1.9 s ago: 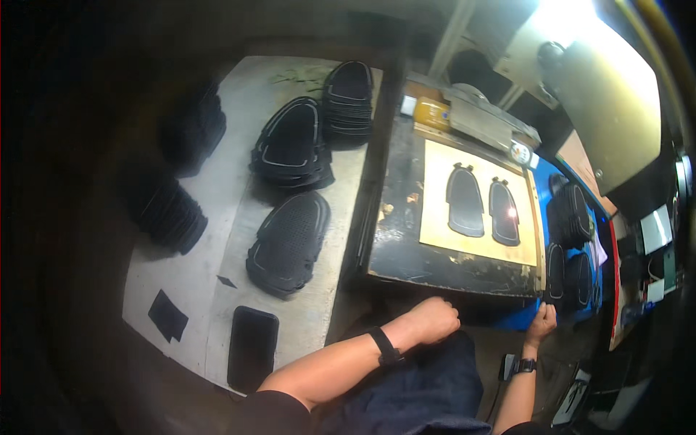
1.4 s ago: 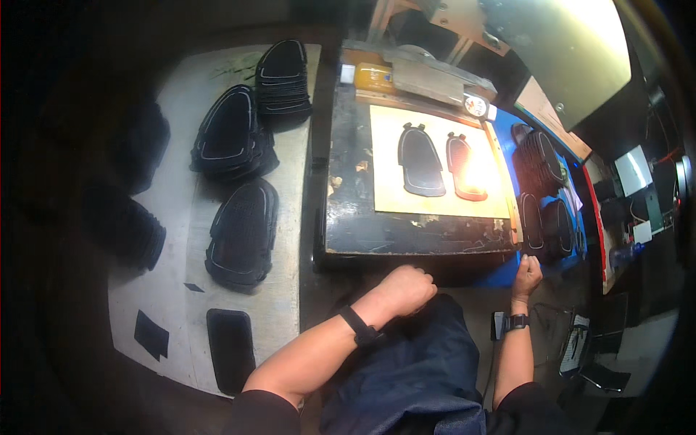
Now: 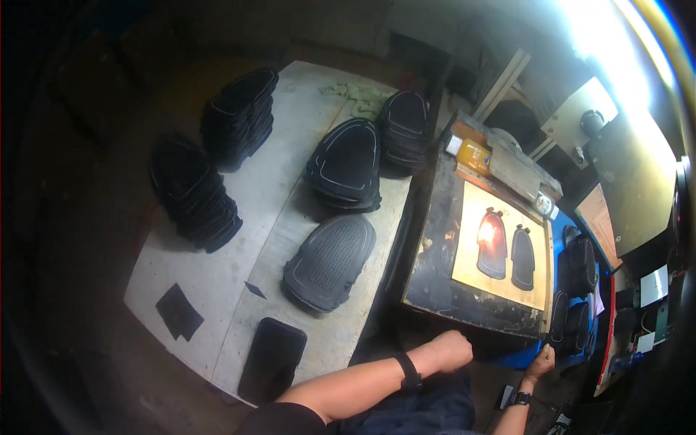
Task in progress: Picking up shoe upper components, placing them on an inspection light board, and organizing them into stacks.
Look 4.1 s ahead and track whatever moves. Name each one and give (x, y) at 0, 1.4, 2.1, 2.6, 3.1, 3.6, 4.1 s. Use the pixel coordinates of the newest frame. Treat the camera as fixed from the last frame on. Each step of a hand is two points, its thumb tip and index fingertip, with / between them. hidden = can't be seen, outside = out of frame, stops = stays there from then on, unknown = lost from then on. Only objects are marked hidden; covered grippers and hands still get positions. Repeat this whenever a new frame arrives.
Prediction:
black shoe upper piece: (523, 259) (520, 256) (557, 308) (559, 316) stops
black shoe upper piece: (581, 326) (581, 326) (581, 326) (581, 326) (575, 320) (553, 297) (520, 255)
left hand: (455, 362)/(451, 360) (439, 356)/(444, 354) (432, 355)/(440, 350) (428, 357)/(436, 350) (427, 354)/(435, 349) (423, 358)/(431, 349) (424, 361)/(434, 351)
right hand: (548, 345)/(543, 355) (526, 250)/(528, 253) (543, 316)/(564, 302) (558, 319)/(570, 305) (579, 324)/(586, 323) (564, 295)/(563, 282) (529, 253)/(525, 241)

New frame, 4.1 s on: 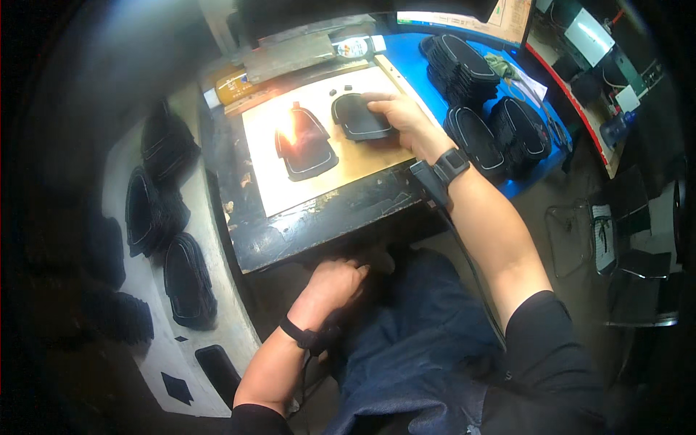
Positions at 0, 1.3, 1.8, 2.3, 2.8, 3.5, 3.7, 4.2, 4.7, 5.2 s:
left hand: (359, 285)/(363, 268) (360, 289)/(364, 268) (359, 290)/(364, 267) (360, 291)/(364, 270) (360, 290)/(365, 268) (342, 279)/(345, 257) stops
right hand: (370, 106)/(358, 99) (383, 136)/(382, 121) (387, 135)/(389, 130) (388, 136)/(389, 132) (391, 136)/(393, 133) (410, 148)/(413, 147) (470, 173)/(472, 174) (474, 255)/(474, 257) (520, 204)/(525, 191) (459, 124)/(469, 107)

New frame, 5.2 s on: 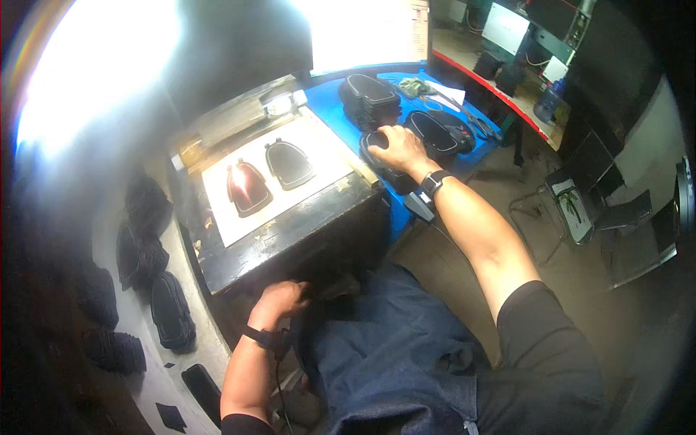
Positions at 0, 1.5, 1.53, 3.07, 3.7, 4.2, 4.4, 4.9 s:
left hand: (306, 303)/(306, 286) (311, 307)/(309, 291) (311, 307)/(309, 291) (325, 308)/(319, 299) stops
right hand: (373, 147)/(381, 131) (373, 147)/(384, 150) (373, 149)/(384, 152) (379, 144)/(392, 148) stops

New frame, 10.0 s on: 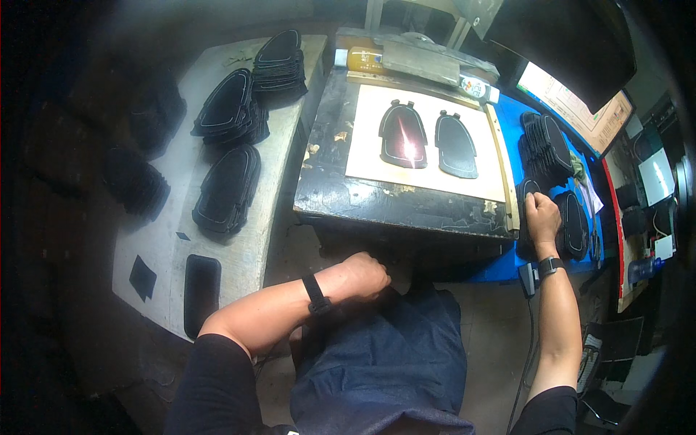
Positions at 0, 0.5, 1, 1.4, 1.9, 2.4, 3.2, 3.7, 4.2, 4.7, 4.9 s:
right hand: (530, 193)/(535, 206) (530, 193)/(535, 206) (530, 193)/(535, 206) (530, 193)/(535, 206) (530, 193)/(534, 205) (530, 193)/(534, 206) (515, 192)/(514, 198) (508, 183)/(509, 192) (511, 186)/(512, 191) stops

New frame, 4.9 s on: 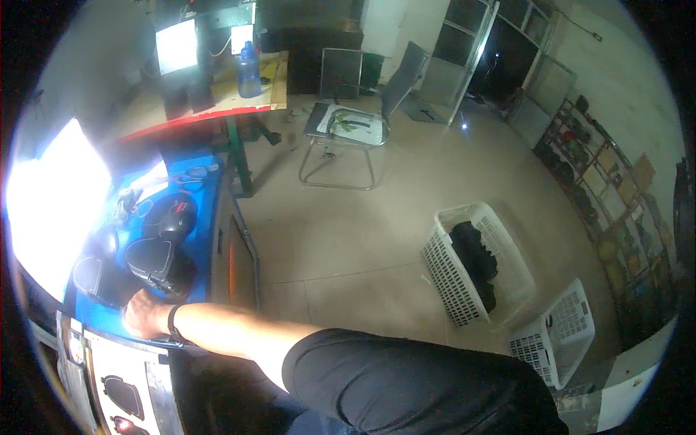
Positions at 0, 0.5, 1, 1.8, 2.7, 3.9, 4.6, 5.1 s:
left hand: (251, 432)/(240, 423) (252, 434)/(241, 426) (253, 434)/(243, 427) outside/(244, 431) outside outside stops

